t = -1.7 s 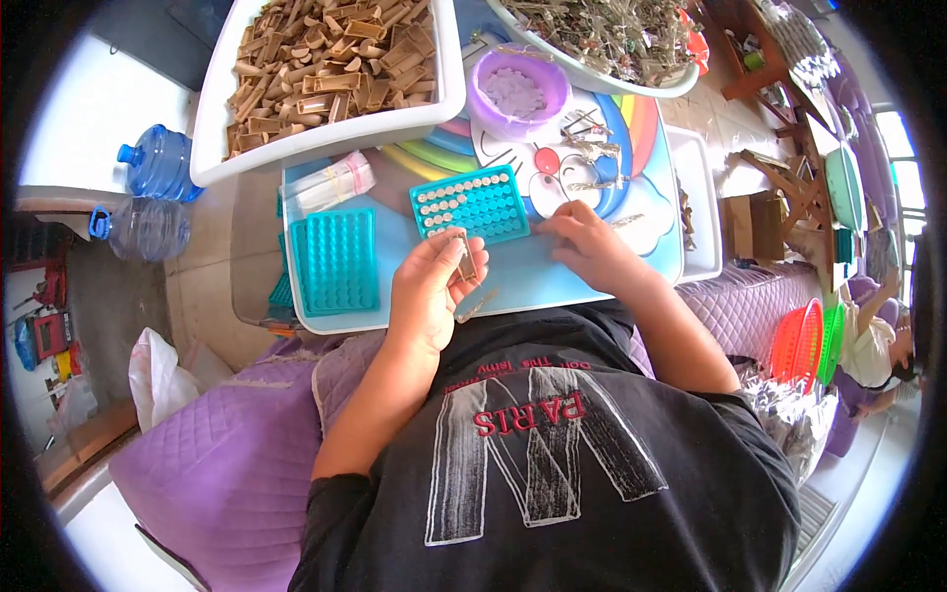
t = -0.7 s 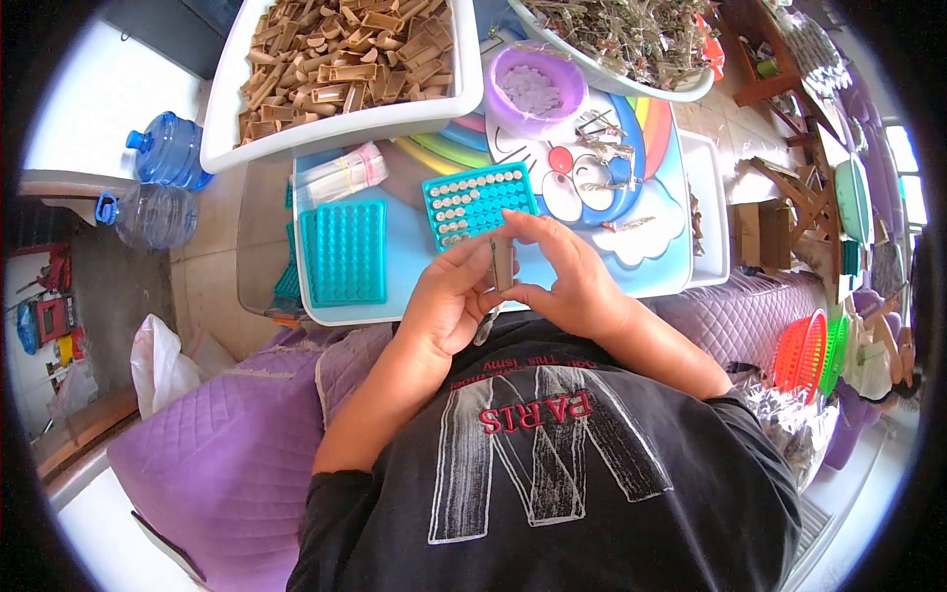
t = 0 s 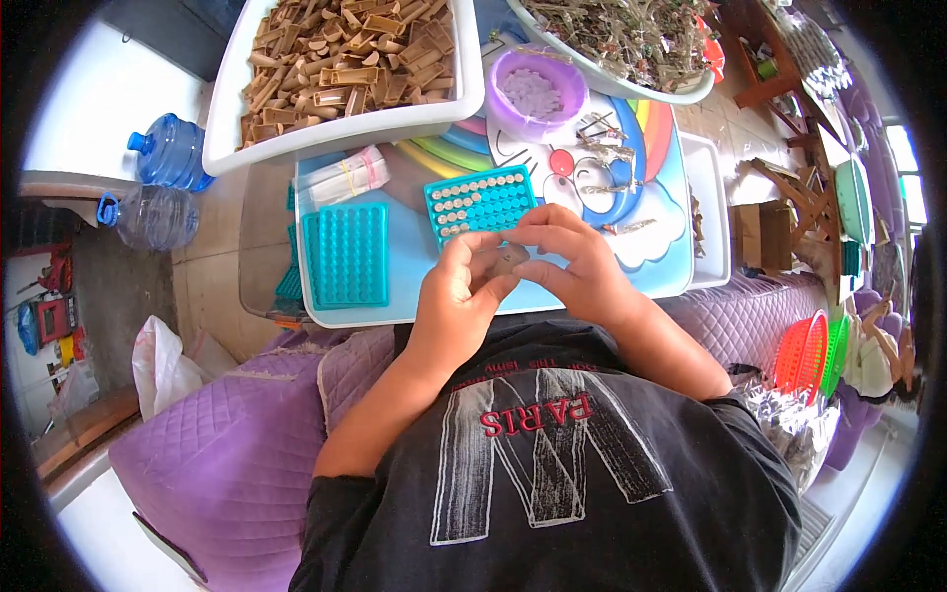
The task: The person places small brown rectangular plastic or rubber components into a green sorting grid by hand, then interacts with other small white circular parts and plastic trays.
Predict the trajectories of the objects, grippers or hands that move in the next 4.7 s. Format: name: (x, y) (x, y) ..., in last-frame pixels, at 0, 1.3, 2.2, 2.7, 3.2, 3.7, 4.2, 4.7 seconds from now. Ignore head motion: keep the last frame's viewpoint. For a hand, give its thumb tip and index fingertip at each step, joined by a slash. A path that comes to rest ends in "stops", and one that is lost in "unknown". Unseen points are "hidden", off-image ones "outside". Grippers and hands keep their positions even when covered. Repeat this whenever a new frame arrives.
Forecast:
brown plastic casing half: (506, 262) (487, 262) (480, 260) (489, 264) (491, 263) (493, 264) (498, 264) (606, 258)
brown plastic casing cover: (511, 260) (490, 262) (483, 259) (492, 264) (494, 263) (496, 265) (500, 264) (606, 258)
bundled LED wire string: hidden (472, 315) (476, 323) (479, 328) (481, 328) (487, 326) (491, 318) (620, 253)
left hand: (515, 274)/(501, 242) (480, 243)/(495, 237) (462, 241)/(482, 235) (473, 240)/(490, 236) (477, 245)/(494, 240) (482, 242)/(500, 238) (483, 241)/(504, 236) (505, 238)/(528, 237)
right hand: (520, 275)/(516, 219) (528, 93)/(526, 95) (522, 243)/(521, 233) (520, 259)/(518, 251) (519, 259)/(519, 251) (526, 255)/(526, 245) (526, 266)/(524, 258) (623, 242)/(611, 229)

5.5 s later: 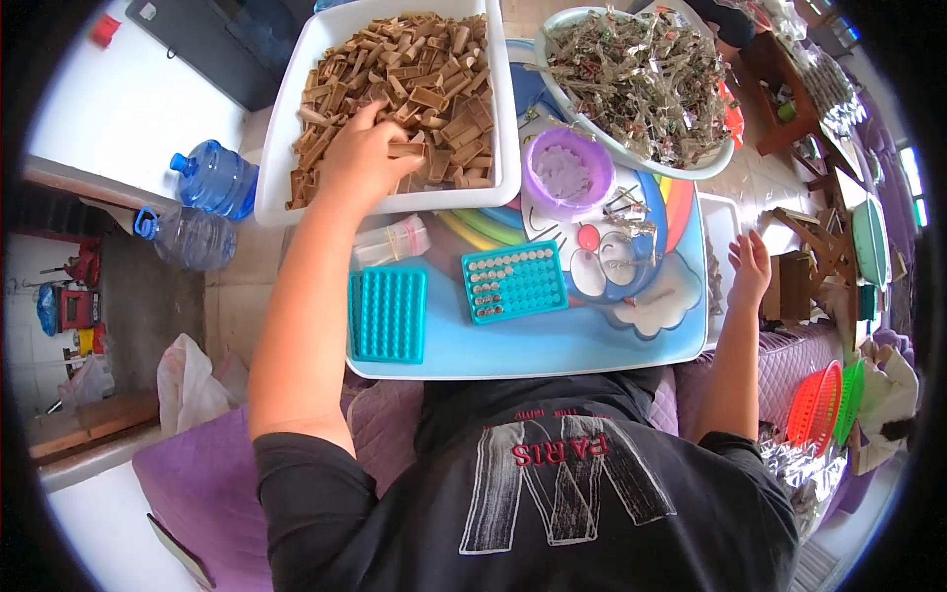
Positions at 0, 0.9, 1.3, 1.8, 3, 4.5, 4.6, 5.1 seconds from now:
bundled LED wire string: (651, 297) (651, 297) (653, 297) (574, 341) (532, 367) (556, 362) (542, 358) (539, 371)
brown plastic casing half: hidden hidden hidden hidden (502, 313) hidden hidden (521, 341)
left hand: (399, 148)/(392, 129) (462, 87)/(458, 83) (470, 166)/(476, 156) (536, 302)/(552, 307) (488, 289)/(502, 291) (528, 328)/(540, 345) (516, 316)/(533, 334) (504, 312)/(523, 309)
right hand: (744, 239)/(747, 233) (659, 282)/(663, 271) (646, 298)/(648, 291) (567, 335)/(566, 323) (552, 352)/(556, 351) (564, 331)/(562, 324) (566, 330)/(565, 323) (544, 334)/(541, 327)

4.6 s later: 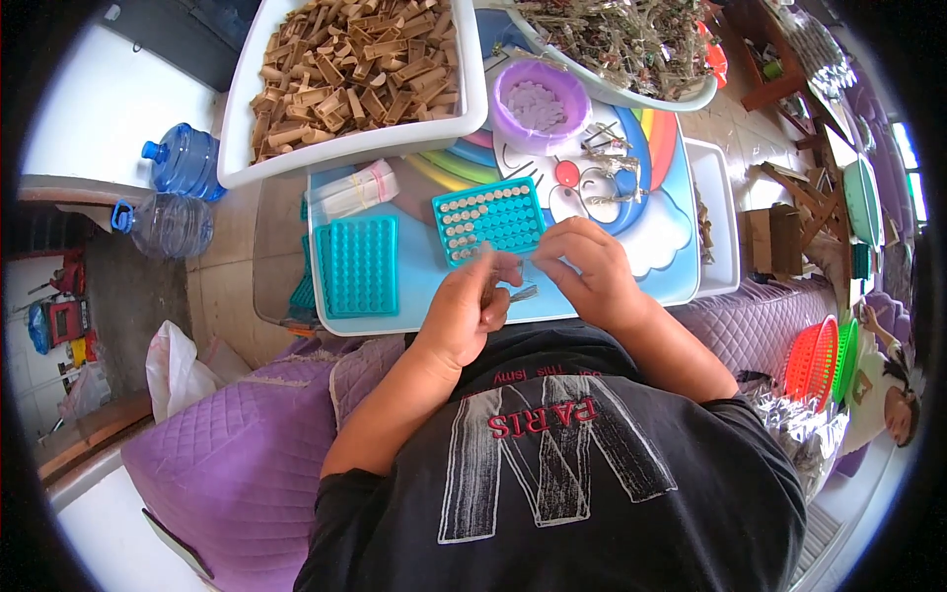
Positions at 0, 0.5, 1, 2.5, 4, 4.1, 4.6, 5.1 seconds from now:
bundled LED wire string: (521, 295) (519, 310) (516, 321) hidden (484, 325) (479, 323) (480, 308) (480, 306)
brown plastic casing half: hidden (500, 283) (503, 288) (487, 256) (464, 277) (457, 283) (461, 271) (462, 271)
left hand: (491, 254)/(511, 274) (478, 251)/(499, 249) (489, 256)/(511, 244) (473, 245)/(476, 231) (447, 262)/(461, 252) (443, 269)/(457, 258) (446, 258)/(457, 247) (447, 262)/(459, 250)
right hand: (546, 266)/(544, 257) (522, 272)/(518, 264) (525, 268)/(520, 258) (511, 293)/(496, 279) (521, 229)/(517, 219) (512, 215)/(508, 206) (489, 242)/(489, 232) (491, 257)/(484, 246)

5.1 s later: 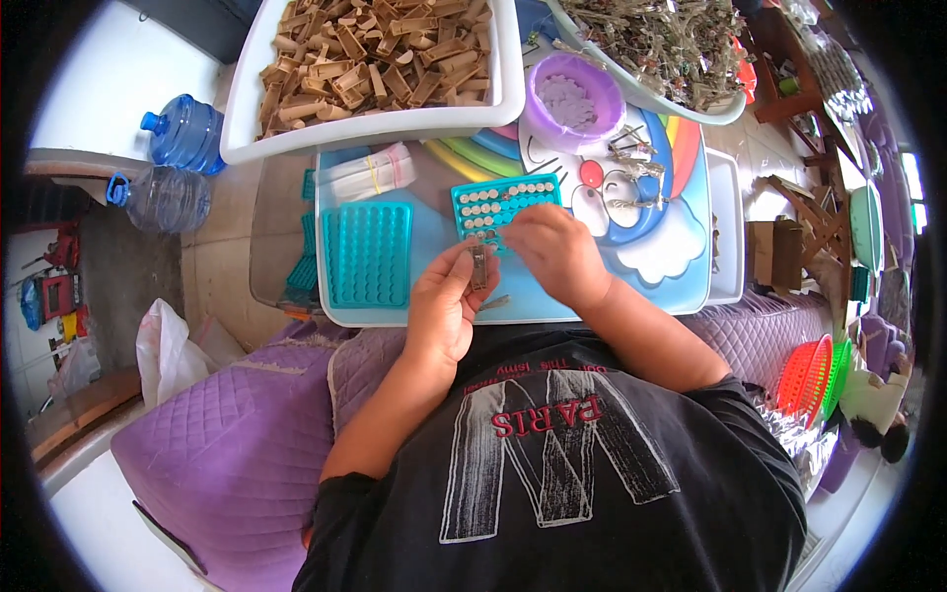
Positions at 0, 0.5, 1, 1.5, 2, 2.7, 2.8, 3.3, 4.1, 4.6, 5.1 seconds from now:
bundled LED wire string: (494, 303) (492, 302) (495, 303) (493, 302) (505, 309) (501, 300) (497, 305) (495, 301) (524, 315) (520, 314) hidden
brown plastic casing half: (478, 266) (474, 267) (480, 268) (476, 267) (488, 274) (477, 261) (477, 259) (471, 259) (507, 269) (509, 267) (519, 277)
brown plastic casing cover: hidden hidden hidden hidden hidden hidden hidden (535, 131) (596, 251) (581, 254) (527, 277)
left hand: (464, 255)/(476, 243) (458, 254)/(469, 243) (463, 255)/(475, 245) (459, 254)/(471, 245) (473, 258)/(485, 248) (467, 242)/(479, 237) (465, 240)/(478, 233) (459, 244)/(471, 231) (497, 249)/(507, 243) (488, 248)/(507, 240) (503, 252)/(529, 246)
right hand: (511, 254)/(505, 242) (502, 242)/(501, 231) (501, 263)/(493, 252) (505, 253)/(504, 242) (508, 273)/(496, 255) (497, 84)/(489, 76) (474, 64)/(462, 61) (529, 114)/(531, 104) (606, 270)/(601, 230) (574, 270)/(593, 230) (533, 307)/(537, 229)

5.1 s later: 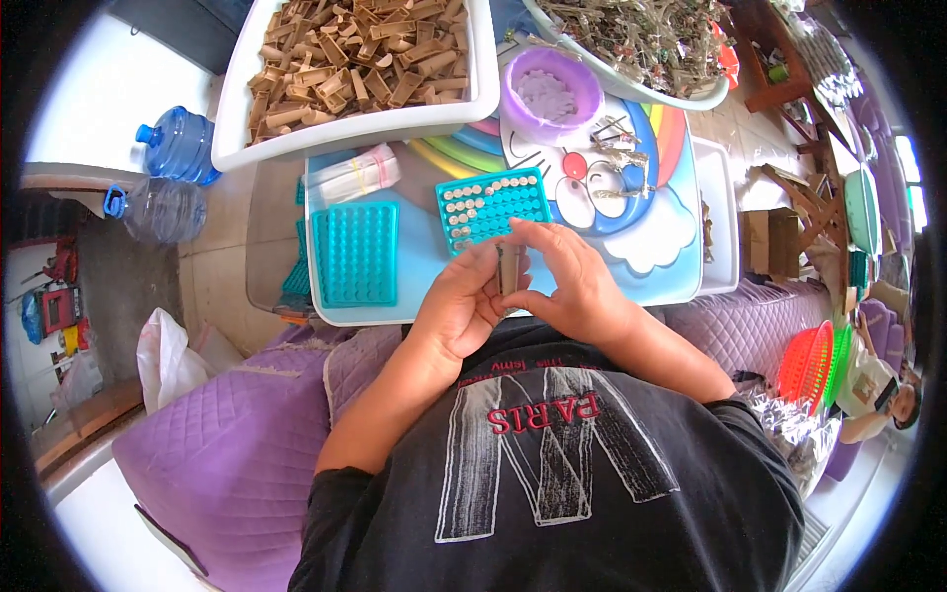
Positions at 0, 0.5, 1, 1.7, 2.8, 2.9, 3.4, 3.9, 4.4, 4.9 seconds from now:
brown plastic casing half: (503, 271) (514, 260) (527, 265) (501, 282) (499, 276) (499, 274) (500, 269) (512, 272) stops
left hand: (486, 246)/(512, 240) (515, 264)/(520, 240) (519, 283)/(506, 267) (488, 261)/(511, 262) (483, 258)/(504, 252) (483, 257)/(504, 251) (480, 249)/(504, 246) (485, 253)/(516, 248) (496, 253)/(523, 247) (497, 249)/(527, 242)
right hand: (517, 299)/(515, 220) (519, 287)/(517, 222) (542, 275)/(540, 247) (551, 217)/(551, 203) (540, 95)/(537, 97) (546, 91)/(542, 92) (558, 213)/(564, 207) (538, 271)/(536, 262) (541, 274)/(534, 257) (545, 275)/(539, 257)

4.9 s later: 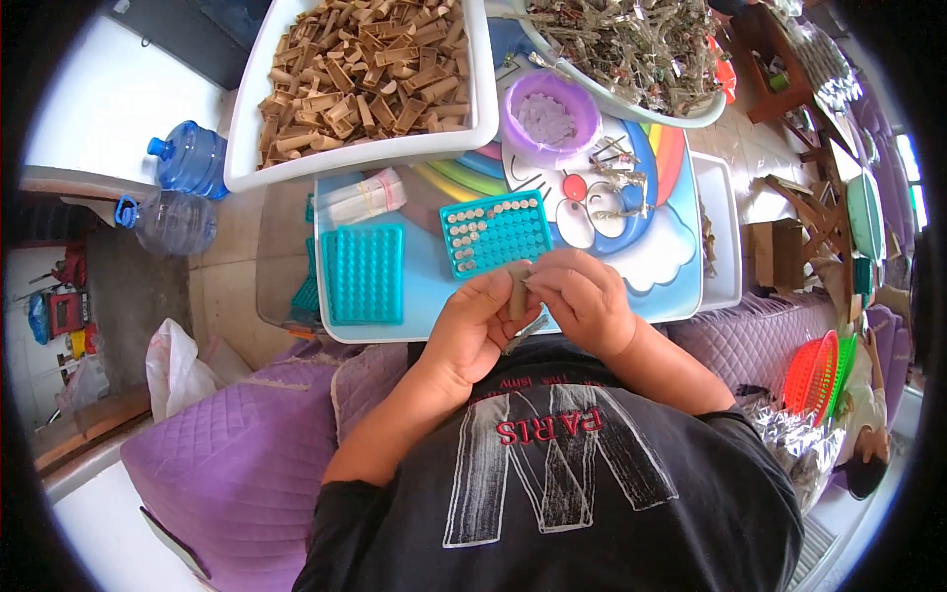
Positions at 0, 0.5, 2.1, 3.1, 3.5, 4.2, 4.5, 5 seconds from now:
bundled LED wire string: hidden hidden (630, 186) (637, 306) (641, 303) (551, 289) (539, 298) (531, 311)
left hand: (498, 271)/(528, 264) (504, 273)/(522, 261) (311, 34)/(322, 38) (537, 276)/(538, 276) (525, 271)/(532, 277) (560, 302)/(558, 287) (529, 281)/(542, 281) (528, 285)/(542, 287)
right hand: (544, 295)/(538, 279) (537, 278)/(537, 259) (640, 204)/(648, 197) (669, 197)/(680, 180) (641, 296)/(655, 287) (579, 296)/(560, 246) (560, 287)/(561, 244) (558, 275)/(558, 266)

